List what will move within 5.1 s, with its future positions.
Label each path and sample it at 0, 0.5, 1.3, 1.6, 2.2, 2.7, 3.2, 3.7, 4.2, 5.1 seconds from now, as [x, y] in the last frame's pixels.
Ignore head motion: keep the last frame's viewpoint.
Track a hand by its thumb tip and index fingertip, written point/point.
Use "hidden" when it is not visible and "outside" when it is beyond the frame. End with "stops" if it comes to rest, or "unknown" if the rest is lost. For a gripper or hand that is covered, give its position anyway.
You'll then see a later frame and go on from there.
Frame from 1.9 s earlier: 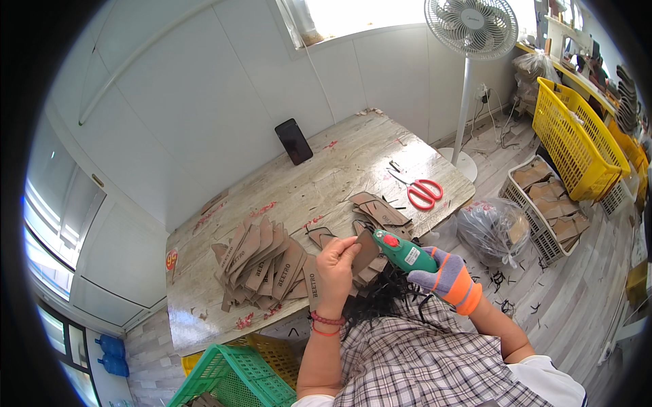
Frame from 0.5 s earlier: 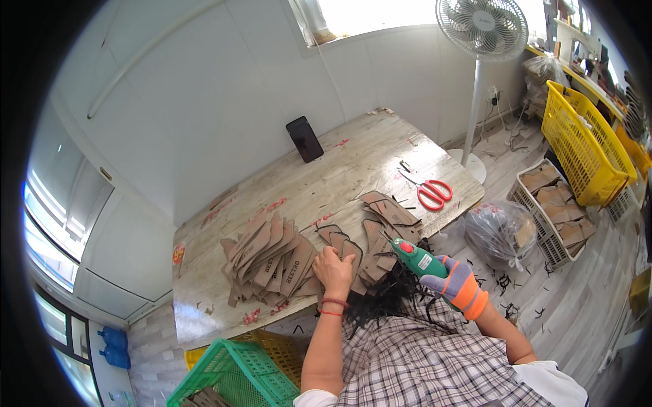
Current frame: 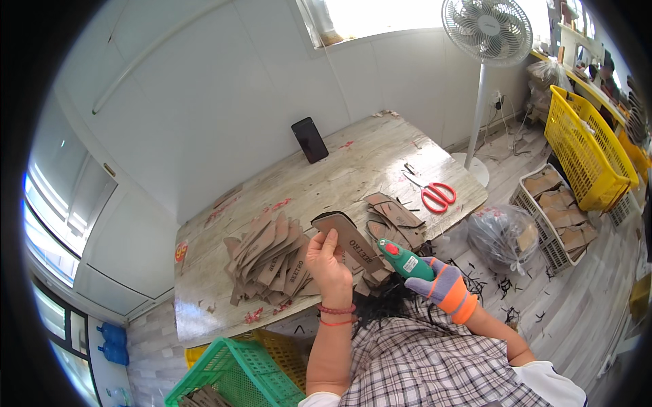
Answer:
green electric cutter: [405, 261] [414, 258] [414, 261] [413, 259] [419, 251] [417, 263] [417, 263] [418, 269] [413, 267] [413, 264]
brown BEETRO fabric piece: [348, 240] [374, 246] [364, 245] [368, 249] [348, 230] [348, 243] [340, 242] [335, 235] [342, 236] hidden
brown BEETRO fabric piece: hidden [331, 229] [331, 229] [331, 229] [331, 229] [331, 229] hidden hidden hidden [341, 239]
left hand: [331, 232]/[327, 233] [358, 236]/[354, 238] [355, 237]/[355, 232] [359, 242]/[361, 237] [339, 229]/[336, 229] [358, 247]/[358, 246] [367, 246]/[367, 244] [364, 251]/[362, 248] [373, 259]/[374, 257] [337, 237]/[332, 236]
right hand: [407, 284]/[415, 265] [413, 280]/[420, 265] [415, 282]/[421, 265] [415, 282]/[420, 265] [420, 275]/[425, 258] [418, 285]/[425, 269] [418, 286]/[425, 271] [422, 292]/[428, 272] [418, 289]/[424, 269] [415, 285]/[422, 272]

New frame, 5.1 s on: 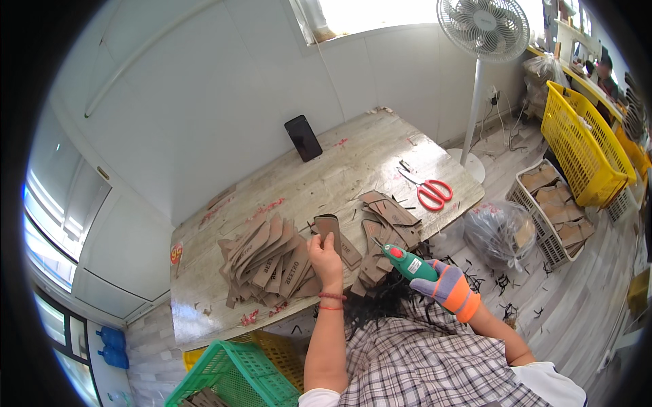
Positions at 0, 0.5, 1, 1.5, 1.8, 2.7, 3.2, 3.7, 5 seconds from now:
brown BEETRO fabric piece: [336, 238] [359, 244] [374, 250] [366, 250] [364, 246] [331, 214] [333, 239] [332, 233] hidden
brown BEETRO fabric piece: hidden hidden [327, 231] [327, 231] [327, 231] hidden hidden hidden [348, 242]
left hand: [333, 236]/[328, 235] [338, 232]/[338, 232] [357, 234]/[356, 239] [358, 237]/[361, 234] [356, 238]/[360, 235] [331, 244]/[330, 243] [360, 244]/[359, 240] [362, 245]/[364, 242] [341, 231]/[322, 219]

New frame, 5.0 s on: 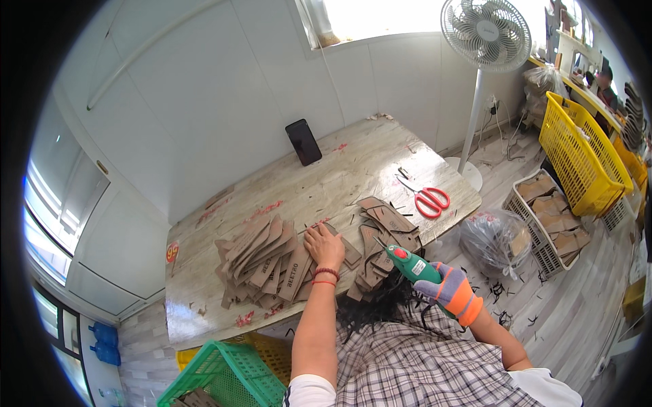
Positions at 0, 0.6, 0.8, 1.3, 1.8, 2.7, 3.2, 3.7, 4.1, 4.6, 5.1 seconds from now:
brown BEETRO fabric piece: [344, 247] [339, 227] [343, 226] [340, 237] [370, 250] [362, 248] [370, 255] [341, 226] [367, 214] [336, 247] [332, 240]
left hand: [338, 236]/[319, 224] [332, 238]/[328, 223] [336, 238]/[333, 228] [332, 229]/[330, 225] [353, 238]/[350, 238] [354, 243]/[354, 236] [365, 250]/[365, 245] [317, 231]/[317, 231] [362, 251]/[363, 247] stops

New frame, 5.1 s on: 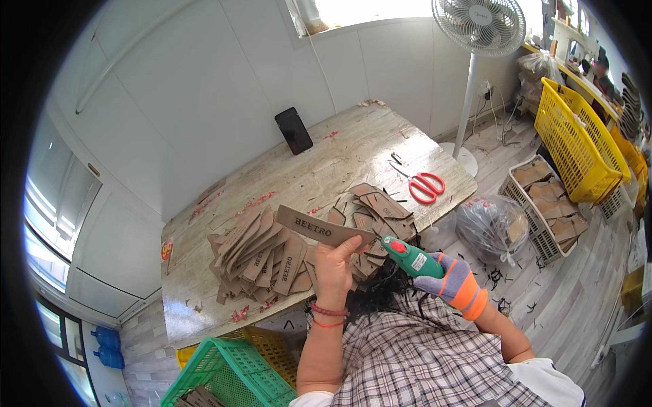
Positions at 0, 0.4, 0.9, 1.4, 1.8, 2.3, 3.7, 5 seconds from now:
green electric cutter: [413, 258] [400, 260] [409, 256] [394, 251] [399, 251] [404, 248] [409, 251] [407, 256]
brown BEETRO fabric piece: [324, 229] [308, 221] hidden hidden hidden hidden hidden hidden
brown BEETRO fabric piece: [336, 216] [336, 216] [335, 222] [327, 235] [358, 236] [368, 251] [307, 227] [332, 216]
left hand: [357, 238]/[354, 231] [338, 238]/[336, 232] [327, 219]/[310, 212] [314, 216]/[312, 215] [340, 224]/[338, 224] [357, 234]/[357, 233] [322, 237]/[321, 236] [356, 239]/[355, 234]
right hand: [415, 284]/[420, 263] [404, 283]/[409, 262] [410, 280]/[417, 263] [396, 274]/[405, 258] [400, 274]/[408, 259] [405, 272]/[413, 255] [411, 274]/[416, 259] [409, 280]/[415, 261]

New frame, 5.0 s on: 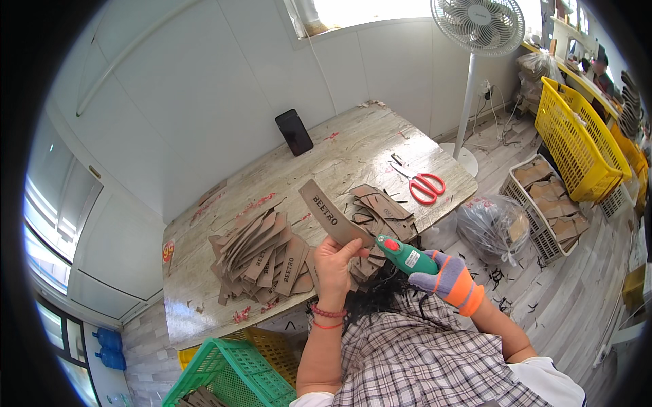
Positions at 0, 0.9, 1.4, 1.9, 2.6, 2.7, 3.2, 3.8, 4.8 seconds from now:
brown BEETRO fabric piece: [332, 217] [246, 236] stops
brown BEETRO fabric piece: hidden [363, 232] [338, 234] [365, 240] [359, 240] [358, 237] [369, 244] [349, 228] [333, 241]
left hand: [357, 240]/[356, 234] [361, 228]/[352, 232] [323, 227]/[322, 223] [350, 228]/[348, 228] [351, 232]/[352, 225] [348, 231]/[349, 224] [361, 241]/[363, 238] [341, 244]/[342, 243] [362, 243]/[356, 234]

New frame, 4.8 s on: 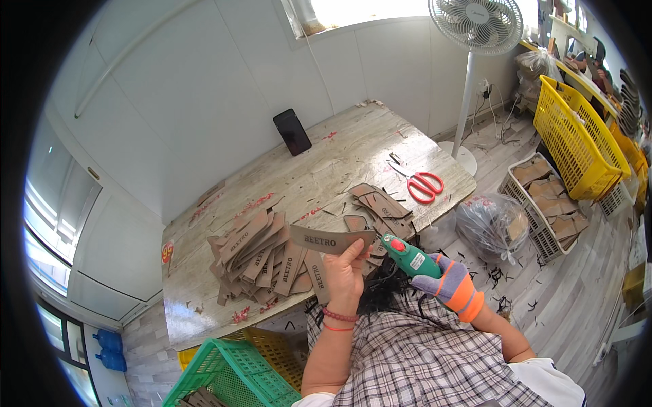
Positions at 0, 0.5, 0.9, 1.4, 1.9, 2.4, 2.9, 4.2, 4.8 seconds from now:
green electric cutter: [412, 258] [411, 262] [422, 252] [410, 253] [398, 248] [405, 245] [406, 250] [413, 256] [411, 255]
brown BEETRO fabric piece: [331, 241] [328, 230] [247, 237] stops
brown BEETRO fabric piece: [354, 223] [354, 223] [354, 223] [337, 219] [352, 227] [371, 241] [357, 237] [340, 239] [331, 234]
left hand: [360, 242]/[354, 234] [360, 246]/[357, 240] [308, 218]/[306, 224] [329, 217]/[325, 217] [334, 220]/[333, 223] [357, 230]/[357, 230] [348, 229]/[352, 223] [350, 240]/[350, 239] [359, 240]/[359, 235]
right hand: [412, 282]/[420, 263] [416, 285]/[421, 264] [424, 273]/[429, 259] [413, 273]/[419, 259] [400, 272]/[409, 255] [406, 267]/[412, 252] [408, 273]/[414, 257] [414, 277]/[420, 264] [414, 278]/[419, 264]

